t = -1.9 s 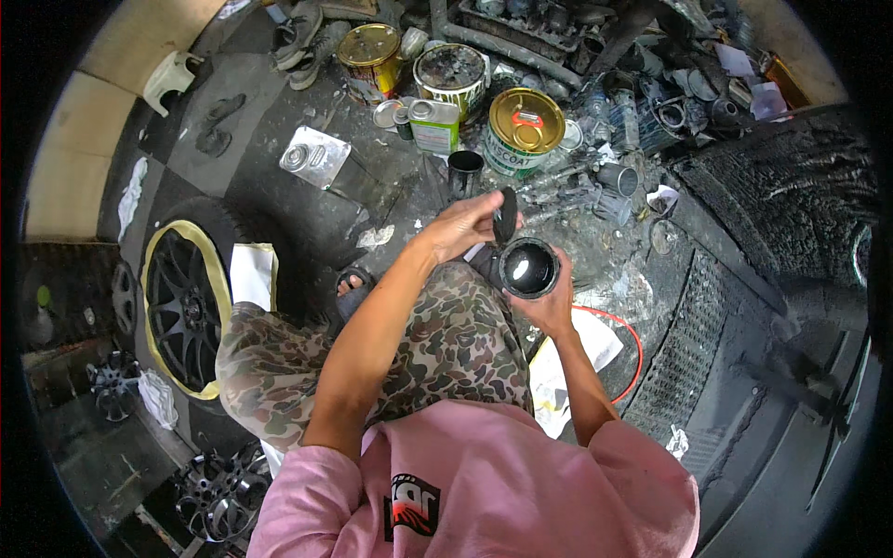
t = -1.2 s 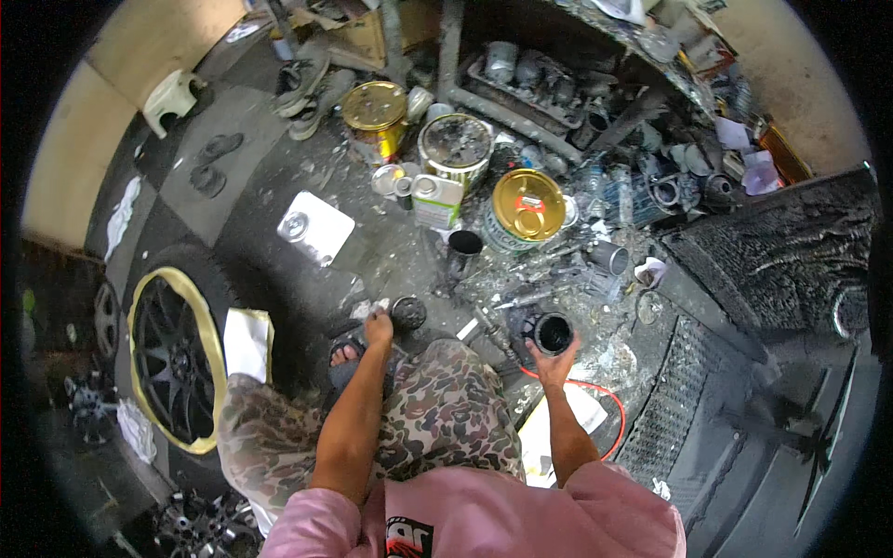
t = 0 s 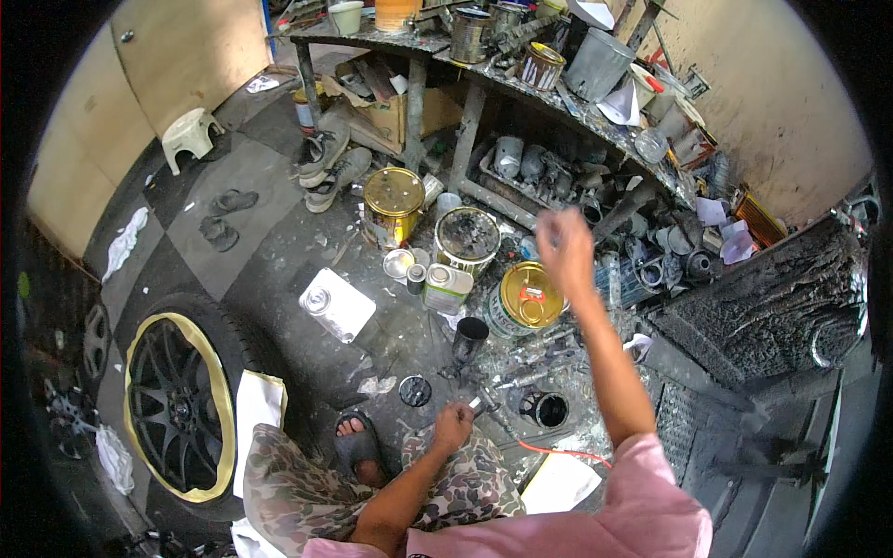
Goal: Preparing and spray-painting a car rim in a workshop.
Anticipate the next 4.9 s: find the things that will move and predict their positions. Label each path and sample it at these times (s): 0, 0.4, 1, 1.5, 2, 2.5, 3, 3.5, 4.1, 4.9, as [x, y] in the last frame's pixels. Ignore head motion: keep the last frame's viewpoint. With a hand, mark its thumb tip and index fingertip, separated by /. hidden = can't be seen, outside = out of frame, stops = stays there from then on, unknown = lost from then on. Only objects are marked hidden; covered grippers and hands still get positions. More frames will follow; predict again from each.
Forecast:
left hand: [469, 412]/[466, 410] [470, 406]/[466, 403] [423, 373]/[422, 376] [437, 376]/[416, 368] [439, 381]/[429, 384] [439, 382]/[433, 383] [430, 394]/[423, 399] [435, 394]/[427, 400] [430, 398]/[424, 402] [481, 369]/[467, 395]
right hand: [544, 229]/[548, 225] [546, 87]/[557, 83] [466, 3]/outside [381, 40]/[384, 32] [377, 59]/[388, 57] [372, 60]/[385, 61] [368, 57]/[384, 58] [525, 78]/[514, 72] [519, 50]/[508, 43] [587, 402]/[591, 396]

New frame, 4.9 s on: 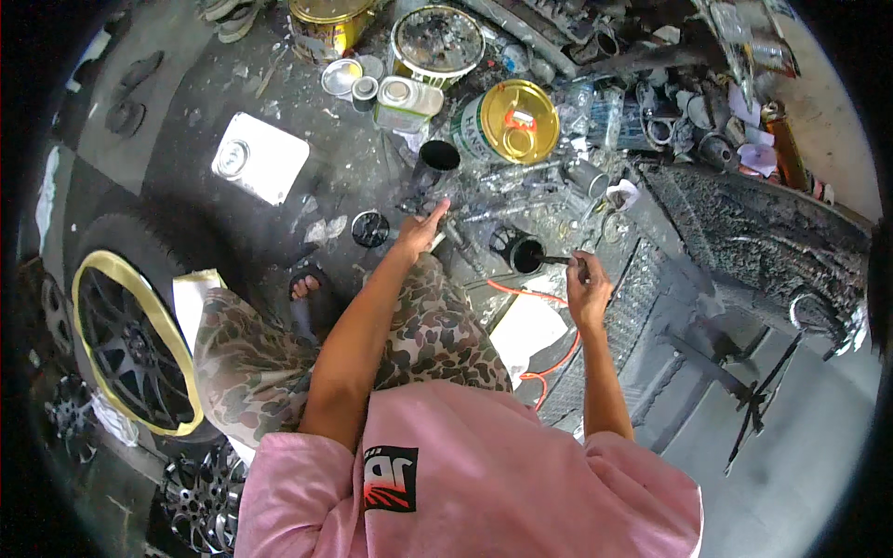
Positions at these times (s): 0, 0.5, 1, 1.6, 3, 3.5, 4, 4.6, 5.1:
flat stirring stick: [555, 259] [532, 253] [538, 248] [529, 252] [542, 254] [541, 247] stops
green and white can with gold top and red handle: [508, 124] [508, 124] [508, 124] [508, 124] [508, 124] [508, 124] [502, 124] [503, 129] [508, 145]
spray gun with black cup: [430, 177] [430, 177] [430, 177] [430, 177] [430, 177] [430, 177] [445, 193] [446, 209] [453, 205]
left hand: [447, 201]/[431, 230] [432, 236]/[425, 240] [430, 248]/[432, 247] [430, 246]/[433, 243] [432, 240]/[432, 241] [441, 189]/[423, 207] [453, 219]/[446, 216] [461, 233]/[441, 231] [467, 225]/[434, 232]
right hand: [572, 263]/[577, 256] [542, 264]/[537, 260] [547, 258]/[545, 250] [546, 256]/[542, 249] [549, 262]/[551, 253] [546, 251]/[566, 232] [513, 123]/[528, 111] [511, 141]/[530, 116] [491, 153]/[520, 142]

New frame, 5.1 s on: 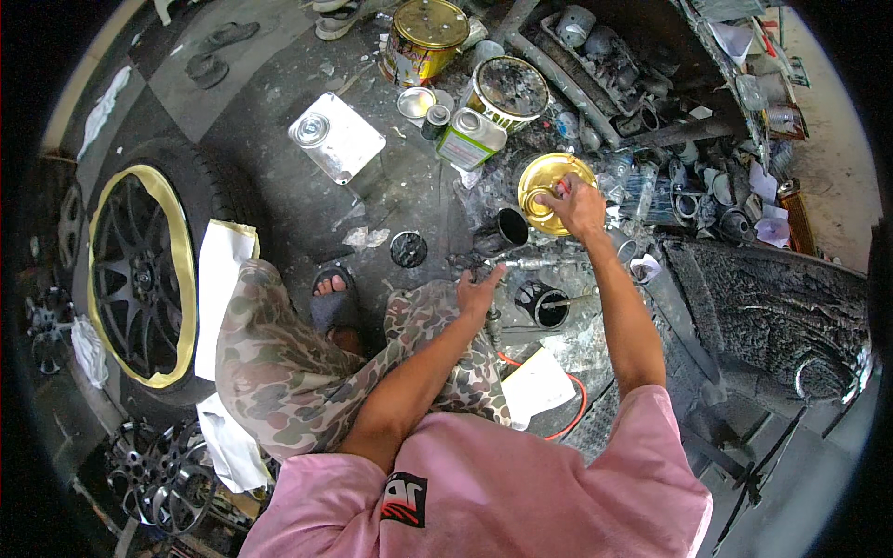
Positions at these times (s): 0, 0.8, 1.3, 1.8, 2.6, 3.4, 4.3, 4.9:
green and white can with gold top and red handle: [555, 194] [525, 203] [518, 203] [512, 203] [512, 202] [511, 201] [530, 201] [555, 168]
spray gun with black cup: [494, 243] [467, 254] [459, 264] [457, 262] [455, 263] [455, 263] [476, 254] [511, 247]
left hand: [502, 267]/[466, 272] [485, 273]/[449, 282] [479, 282]/[445, 290] [478, 282]/[444, 290] [477, 282]/[443, 289] [477, 283]/[443, 290] [485, 277]/[458, 280] [502, 273]/[495, 262]
right hand: [539, 199]/[566, 195] [503, 222]/[523, 212] [493, 229]/[506, 221] [489, 224]/[497, 222] [490, 222]/[493, 222] [488, 222]/[493, 219] [522, 206]/[532, 199] [564, 151]/[576, 144]

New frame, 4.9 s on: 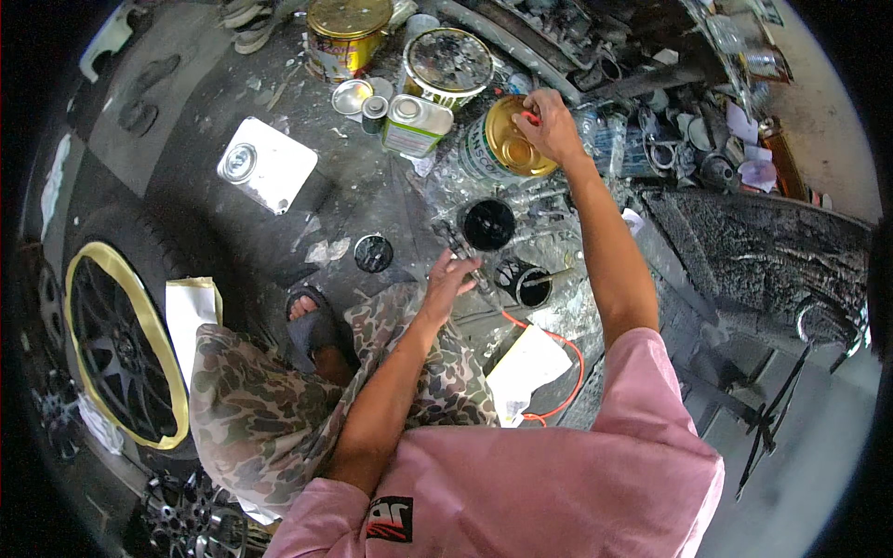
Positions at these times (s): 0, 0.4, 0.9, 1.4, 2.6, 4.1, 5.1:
flat stirring stick: [550, 278] [550, 276] [547, 288] [572, 311] [550, 322] [548, 331] [549, 333]
spray gun with black cup: [476, 236] [485, 243] [493, 283] [482, 268] [499, 285] stops
left hand: [473, 262]/[465, 249] [482, 271]/[475, 260] [486, 311]/[459, 292] [482, 302]/[445, 284] [493, 314]/[464, 289] stops
right hand: [519, 119]/[531, 110] [554, 269]/[572, 266] [549, 287]/[548, 282] [602, 310]/[590, 309] [552, 325]/[553, 315] stops

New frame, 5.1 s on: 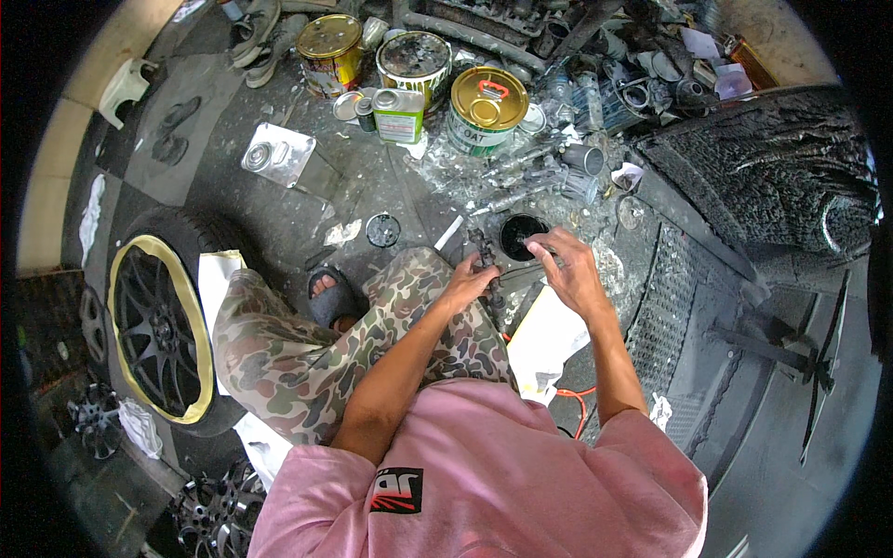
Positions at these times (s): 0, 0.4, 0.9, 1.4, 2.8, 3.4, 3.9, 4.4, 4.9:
small can of black paint: hidden hidden [536, 240] [551, 227] [522, 216] [540, 218] [562, 233] [551, 218] [551, 218]
flat stirring stick: [526, 240] [523, 231] [499, 199] [499, 199] [499, 199] [499, 199] [499, 199] [499, 199] [510, 225]
spray gun with black cup: [507, 246] [506, 244] [485, 236] [484, 232] [496, 231] [501, 233] [499, 238] [503, 241] [507, 243]
left hand: [498, 268]/[477, 255] [498, 268]/[475, 255] [483, 260]/[458, 256] [485, 256]/[458, 256] [495, 256]/[470, 251] [497, 259]/[473, 252] [496, 263]/[468, 257] [497, 265]/[471, 256] [500, 266]/[477, 255]
right hand: [536, 247]/[538, 239] [538, 235]/[538, 221] [514, 259]/[559, 233] [532, 243]/[578, 215] [539, 243]/[552, 183] [539, 242]/[581, 196] [544, 240]/[582, 230] [560, 228]/[594, 213] [530, 236]/[530, 231]

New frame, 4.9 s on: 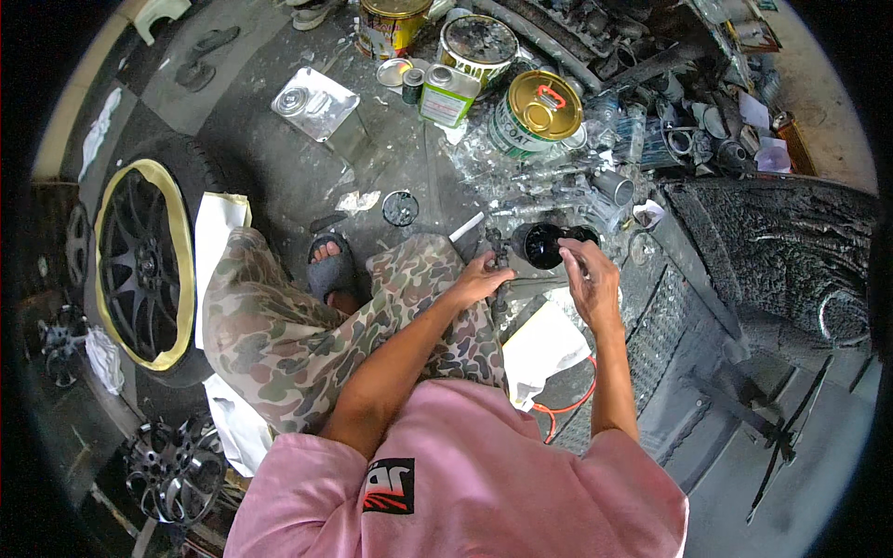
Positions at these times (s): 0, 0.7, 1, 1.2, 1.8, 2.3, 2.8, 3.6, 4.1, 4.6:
flat stirring stick: [555, 244] [556, 252] [551, 248] [551, 249] [549, 252] [548, 254] [552, 256] [595, 253] [623, 259] [600, 255]
spray gun with black cup: [523, 251] [526, 251] [529, 251] [538, 245] [541, 241] [530, 248] [524, 250] [522, 248] [518, 242] [509, 226]
left hand: [513, 273]/[489, 256] [515, 273]/[492, 254] [516, 275]/[496, 254] [522, 273]/[500, 251] [526, 270]/[504, 249] [518, 274]/[496, 254] [514, 273]/[492, 256] [513, 269]/[491, 253] [510, 268]/[481, 252] [509, 256]/[475, 244]
right hand: [560, 256]/[561, 250] [565, 260]/[565, 250] [568, 257]/[566, 251] [572, 252]/[570, 247] [563, 250]/[561, 246] [565, 258]/[562, 254] [562, 261]/[561, 255] [631, 256]/[620, 252] [665, 273]/[650, 268] [603, 271]/[615, 267]

